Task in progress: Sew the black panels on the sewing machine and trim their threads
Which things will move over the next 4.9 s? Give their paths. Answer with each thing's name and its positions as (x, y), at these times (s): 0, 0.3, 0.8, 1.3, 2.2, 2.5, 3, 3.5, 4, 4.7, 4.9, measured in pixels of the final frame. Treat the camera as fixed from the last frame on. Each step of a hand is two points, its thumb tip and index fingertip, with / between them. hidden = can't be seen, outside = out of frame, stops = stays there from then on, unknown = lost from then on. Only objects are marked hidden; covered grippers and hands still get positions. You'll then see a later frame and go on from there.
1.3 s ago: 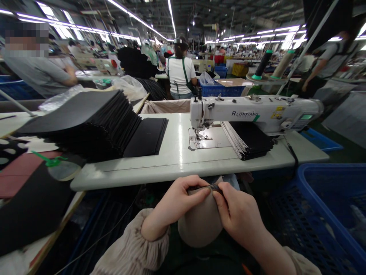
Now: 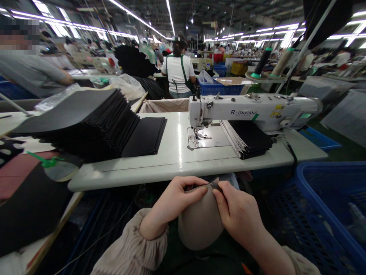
black panel with grey backing: (200, 220) (200, 220) (206, 214) (203, 216) (201, 218) (203, 218) (204, 217) (204, 218) (202, 221) stops
thread snips: (215, 186) (214, 187) (228, 187) (220, 185) (219, 186) (215, 185) (220, 186) (219, 186) (220, 188) (217, 185) (217, 186)

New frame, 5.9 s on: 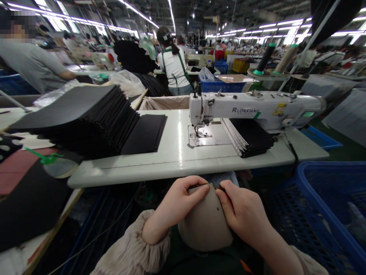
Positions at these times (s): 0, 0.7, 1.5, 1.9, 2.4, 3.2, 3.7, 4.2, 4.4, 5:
black panel with grey backing: (204, 221) (204, 220) (203, 225) (203, 220) (204, 222) (204, 221) (198, 214) (195, 214) (192, 218) (194, 215)
thread snips: (220, 188) (215, 186) (218, 188) (214, 186) (214, 185) (214, 185) (230, 206) (224, 181) (227, 184) (223, 184)
left hand: (209, 186)/(212, 190) (210, 186)/(213, 191) (211, 188)/(218, 187) (210, 188)/(216, 188) (209, 187)/(215, 189) (209, 189)/(216, 192) (198, 183)/(202, 182) (199, 178)/(201, 165) (200, 179)/(202, 181) (207, 183)/(211, 185)
right hand: (220, 192)/(221, 197) (218, 192)/(220, 198) (217, 191)/(215, 194) (217, 192)/(219, 198) (216, 191)/(216, 197) (215, 191)/(217, 198) (211, 206)/(210, 196) (205, 183)/(202, 187) (214, 186)/(213, 180) (221, 189)/(219, 182)

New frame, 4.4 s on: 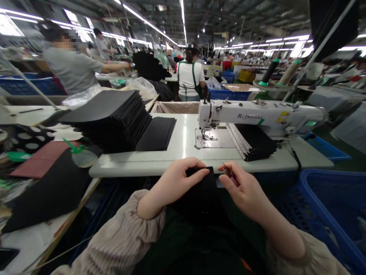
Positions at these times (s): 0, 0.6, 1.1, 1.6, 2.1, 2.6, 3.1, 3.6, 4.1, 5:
black panel with grey backing: (200, 200) (202, 200) (204, 201) (207, 202) (208, 201) (206, 201) (209, 199) (191, 163) (178, 163) (194, 157)
thread snips: (231, 176) (227, 178) (228, 177) (229, 178) (229, 176) (238, 170) (239, 175) hidden hidden (219, 171)
left hand: (209, 169)/(210, 172) (213, 174)/(217, 177) (217, 175)/(218, 178) (218, 176)/(220, 179) (219, 176)/(220, 178) (219, 174)/(219, 180) (219, 170)/(217, 177) (181, 133)/(180, 136) (169, 129)/(169, 130) (201, 165)/(198, 148)
right hand: (220, 176)/(219, 173) (225, 181)/(224, 176) (227, 181)/(226, 177) (229, 181)/(228, 177) (229, 180)/(228, 178) (233, 174)/(231, 175) (229, 171)/(229, 177) (258, 193)/(258, 197) unknown

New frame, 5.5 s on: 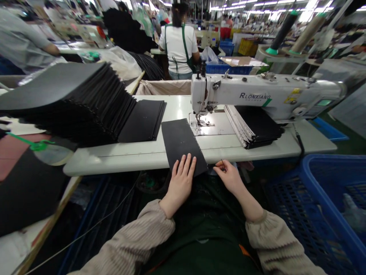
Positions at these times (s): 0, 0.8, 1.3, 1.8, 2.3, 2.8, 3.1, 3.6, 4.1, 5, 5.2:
black panel with grey backing: (183, 148) (183, 148) (182, 151) (182, 155) (181, 156) (181, 157) (180, 159) (179, 161) (179, 165) (183, 189) (186, 193)
thread snips: (224, 167) hidden hidden hidden hidden (202, 160) (203, 160) (204, 160) (205, 160) hidden hidden
left hand: (190, 175)/(197, 159) (189, 176)/(197, 160) (188, 180)/(196, 163) (187, 186)/(193, 168) (186, 188)/(191, 169) (185, 190)/(190, 171) (184, 192)/(189, 172) (182, 195)/(187, 175) (182, 203)/(188, 181) (174, 152)/(174, 153) (172, 154)/(174, 155)
right hand: (216, 166)/(217, 167) (213, 167)/(212, 172) (209, 163)/(210, 166) (205, 162)/(206, 166) (204, 159)/(205, 163) (199, 158)/(202, 162) (202, 155)/(204, 159) (199, 152)/(202, 155) (200, 158)/(202, 165) (219, 171)/(217, 176) (220, 174)/(216, 171)

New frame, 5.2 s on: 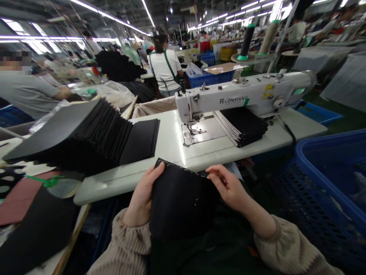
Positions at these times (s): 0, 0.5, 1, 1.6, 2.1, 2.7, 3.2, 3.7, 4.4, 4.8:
black panel with grey backing: (183, 200) (184, 202) (183, 202) (183, 205) (185, 205) (187, 206) (187, 206) (189, 208) (193, 209) (193, 208)
thread snips: hidden (218, 178) (212, 177) (207, 177) (222, 166) (222, 167) (220, 166) (223, 166) (201, 173) (213, 171)
left hand: (165, 167)/(168, 168) (171, 168)/(173, 169) (173, 170)/(175, 170) (177, 170)/(180, 172) (178, 171)/(181, 174) (184, 172)/(187, 174) (185, 174)/(189, 174) (186, 173)/(190, 175) (186, 170)/(191, 182) (185, 173)/(185, 186)
right hand: (211, 176)/(208, 174) (209, 178)/(208, 173) (205, 176)/(203, 176) (200, 177)/(198, 172) (208, 166)/(208, 166) (208, 165)/(208, 166) (207, 164)/(205, 165) (211, 164)/(210, 160) (195, 176)/(193, 171) (200, 167)/(199, 166)

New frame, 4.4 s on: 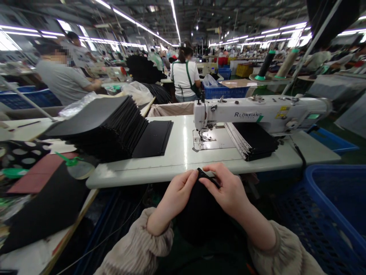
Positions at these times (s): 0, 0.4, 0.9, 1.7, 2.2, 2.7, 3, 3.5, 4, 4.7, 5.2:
black panel with grey backing: (201, 210) (201, 209) (203, 211) (199, 198) (180, 165) (184, 168) (180, 168) (180, 149) (189, 165) (192, 163) (192, 162)
thread snips: (213, 178) (224, 178) (220, 179) (233, 161) (209, 180) (211, 185) (207, 169) (202, 147) (206, 149) stops
left hand: (199, 173)/(201, 184) (198, 175)/(195, 187) (202, 177)/(203, 185) (201, 165)/(201, 173) (185, 122)/(183, 126) (192, 135)/(191, 137) (185, 132)/(183, 140) (181, 129)/(183, 133) (195, 144)/(198, 142) (199, 148)/(201, 139) (199, 148)/(201, 139)
right hand: (206, 179)/(205, 174) (212, 172)/(211, 171) (213, 175)/(210, 175) (218, 161)/(222, 163) (198, 183)/(205, 188) (201, 193)/(202, 196) (209, 176)/(205, 176) (204, 148)/(197, 142) (207, 149)/(201, 142) stops

